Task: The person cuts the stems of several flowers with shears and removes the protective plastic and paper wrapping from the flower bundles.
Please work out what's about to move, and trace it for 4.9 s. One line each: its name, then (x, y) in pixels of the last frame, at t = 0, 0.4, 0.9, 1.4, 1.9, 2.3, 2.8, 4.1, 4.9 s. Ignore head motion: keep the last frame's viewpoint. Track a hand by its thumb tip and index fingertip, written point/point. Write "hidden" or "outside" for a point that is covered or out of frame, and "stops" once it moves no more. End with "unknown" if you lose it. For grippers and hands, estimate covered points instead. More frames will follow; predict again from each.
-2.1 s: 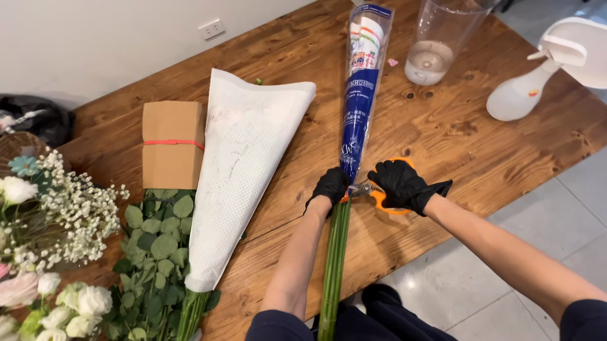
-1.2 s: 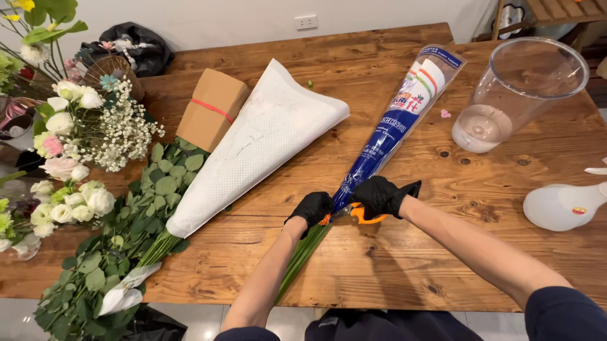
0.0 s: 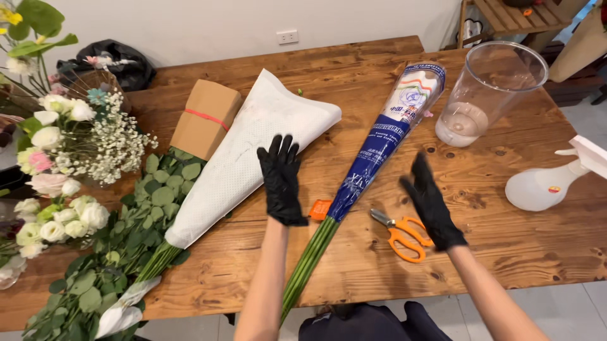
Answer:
orange-handled shears: (402, 232) (402, 232) (402, 232) (402, 232) (402, 232) (402, 232) (402, 232) (368, 253) (302, 298)
small orange packet: (320, 209) (320, 212) (321, 214) (321, 216) (290, 194) (111, 275) (63, 256) stops
bunch of long-stemmed green-white flowers: (322, 237) (322, 237) (321, 246) (324, 234) (324, 234) (325, 240) (319, 241) (323, 225) (312, 210)
blue printed plastic sleeve: (383, 140) (383, 140) (384, 144) (389, 132) (381, 134) (367, 161) (373, 138) (364, 123) (344, 123)
white paper wrap with orange and green stripes: (412, 98) (412, 98) (411, 101) (415, 92) (409, 91) (403, 94) (394, 99) (382, 80) (356, 91)
left hand: (273, 152)/(282, 136) (310, 167)/(315, 142) (272, 170)/(287, 153) (332, 209)/(339, 199) (282, 193)/(288, 192) (79, 303)/(81, 300) (211, 199)/(208, 195) (335, 240)/(323, 219) (326, 226)/(314, 208)
right hand: (401, 181)/(413, 163) (333, 171)/(330, 161) (312, 219)/(312, 224) (335, 216)/(337, 198) (330, 204)/(328, 198) (330, 211)/(333, 204) (340, 213)/(365, 194) (354, 259)/(352, 252) (302, 301)/(298, 273)

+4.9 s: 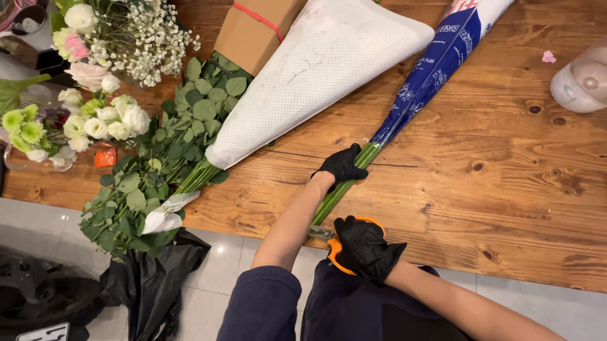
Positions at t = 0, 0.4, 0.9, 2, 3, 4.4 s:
orange-handled shears: (335, 246) (331, 248) (333, 246) (399, 180) (434, 166) (395, 187)
bunch of long-stemmed green-white flowers: (363, 158) (368, 159) (369, 157) (355, 167) (355, 166) (353, 176)
blue printed plastic sleeve: (441, 57) (442, 59) (453, 51) (467, 39) (470, 34) (478, 41)
white paper wrap with orange and green stripes: (479, 9) (479, 9) outside outside outside outside
left hand: (374, 179)/(363, 154) (375, 180)/(364, 154) (376, 179)/(364, 155) (382, 143)/(383, 138) (385, 149)/(386, 140) (380, 144)/(378, 142)
right hand: (333, 247)/(334, 219) (331, 247)/(333, 229) (330, 244)/(340, 226) (384, 174)/(370, 182) (413, 161)/(408, 165) (387, 173)/(366, 182)

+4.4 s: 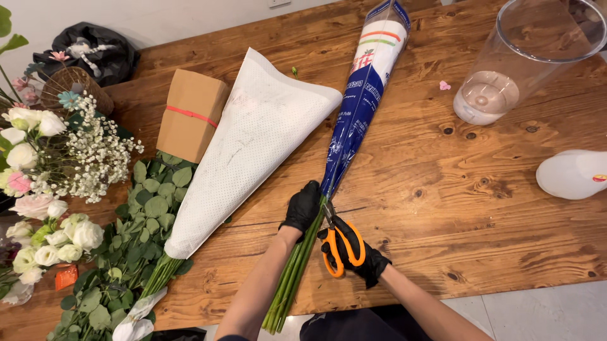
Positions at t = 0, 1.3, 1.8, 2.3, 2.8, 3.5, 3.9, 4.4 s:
orange-handled shears: (338, 237) (366, 197) (372, 173) (392, 194) (416, 117) (418, 116) (427, 128) (471, 176)
bunch of long-stemmed green-white flowers: (311, 227) (336, 228) (348, 211) (332, 198) stops
blue printed plastic sleeve: (358, 102) (400, 115) (403, 120) (366, 130) (406, 92) (425, 54) (388, 88) (337, 92)
white paper wrap with orange and green stripes: (377, 47) (430, 63) (438, 58) outside stops
left hand: (322, 195)/(320, 194) (358, 191)/(353, 186) (353, 188)/(342, 188) (301, 176)/(292, 170) (378, 152)/(360, 119) (407, 131)/(400, 93) (383, 101)/(382, 103) (309, 82)/(305, 90)
right hand: (332, 222)/(317, 235) (355, 201)/(373, 185) (371, 171)/(385, 164) (378, 192)/(395, 185) (406, 122)/(421, 117) (413, 129)/(419, 103) (425, 139)/(427, 117) (465, 165)/(469, 164)

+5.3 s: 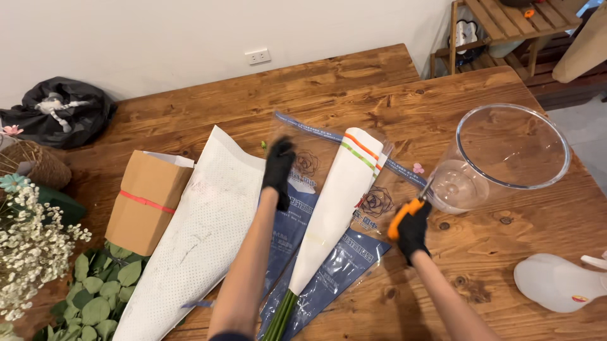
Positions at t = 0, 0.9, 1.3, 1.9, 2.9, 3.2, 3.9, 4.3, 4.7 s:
orange-handled shears: (411, 208) (366, 257) (363, 266) (365, 261) (370, 248) (371, 269) (418, 306) (420, 320) (409, 310)
bunch of long-stemmed green-white flowers: (285, 309) (284, 340) (291, 338) (291, 335) (271, 320) (258, 316) (374, 179) (353, 179) (353, 179)
blue printed plastic sleeve: (299, 204) (273, 250) (273, 250) (273, 250) (273, 250) (273, 250) (273, 250) (273, 250) (266, 224)
white paper wrap with orange and green stripes: (337, 201) (361, 204) (366, 205) (366, 202) (333, 206) (328, 222) (364, 245) (365, 245) (355, 247)
left hand: (304, 153)/(285, 135) (330, 282)/(316, 257) (334, 285)/(320, 259) (330, 283)/(319, 257) (302, 265)/(305, 256) (299, 273)/(296, 250) (307, 264)/(294, 246) (301, 272)/(295, 245) (271, 256)/(260, 246)
right hand: (426, 199)/(416, 198) (364, 268)/(370, 246) (364, 267)/(369, 243) (344, 257)/(364, 254) (355, 258)/(363, 249) (353, 278)/(361, 269) (401, 314)/(412, 288) (407, 329)/(420, 310) (404, 325)/(416, 303)

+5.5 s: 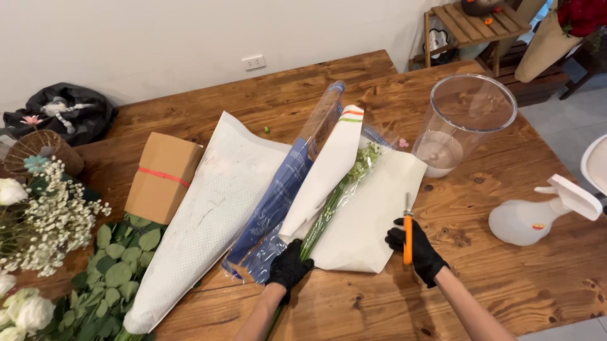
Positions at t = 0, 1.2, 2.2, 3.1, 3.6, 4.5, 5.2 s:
orange-handled shears: (408, 232) (420, 233) (417, 161) (409, 136) (418, 146) (459, 111) (439, 131)
bunch of long-stemmed green-white flowers: (321, 223) (376, 115) stops
clear cellophane wrap: (343, 188) (343, 188) (364, 159) (374, 147) (380, 154) (404, 144) (396, 148)
left hand: (315, 259)/(302, 238) (256, 272)/(259, 269) (396, 127)/(402, 117) (391, 123)/(395, 130) (401, 144)/(405, 123) (400, 140)/(411, 115) (399, 132)/(403, 105)
right hand: (393, 229)/(395, 225) (404, 241)/(403, 229) (406, 155)/(403, 161) (392, 136)/(399, 124) (404, 146)/(410, 129) (459, 127)/(442, 98) (432, 130)/(421, 109)

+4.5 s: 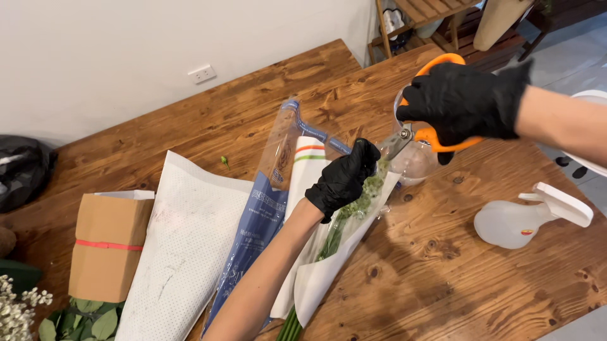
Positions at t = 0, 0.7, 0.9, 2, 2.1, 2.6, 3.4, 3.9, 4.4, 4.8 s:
orange-handled shears: (425, 134) (407, 153) (407, 138) (383, 197) (367, 196) (379, 205) (364, 210) (377, 215) (384, 237) (357, 234)
bunch of long-stemmed green-white flowers: (332, 242) (332, 242) (332, 242) (332, 242) (332, 242) (332, 242) (332, 242) (332, 242) (332, 242) (278, 254)
white paper wrap with orange and green stripes: (332, 256) (332, 256) (332, 256) (320, 243) (321, 244) (324, 250) stops
clear cellophane wrap: (370, 185) (363, 189) (344, 184) (338, 198) (334, 200) (344, 201) (350, 201) (345, 200) (328, 215) (326, 238)
left hand: (366, 171)/(372, 145) (363, 163)/(363, 133) (343, 163)/(349, 150) (310, 168)/(309, 162) (315, 166)/(320, 154) (330, 197)/(345, 173) (353, 193)/(346, 184) (329, 189)/(345, 164) (324, 198)/(322, 196) (313, 221)/(328, 215)
right hand: (428, 153)/(403, 121) (400, 154)/(383, 130) (404, 152)/(396, 131) (371, 191)/(373, 179) (363, 196)/(364, 182) (361, 204)/(372, 184) (348, 212)/(358, 193) (359, 218)/(363, 206) (366, 238)/(369, 225) (354, 240)/(358, 215)

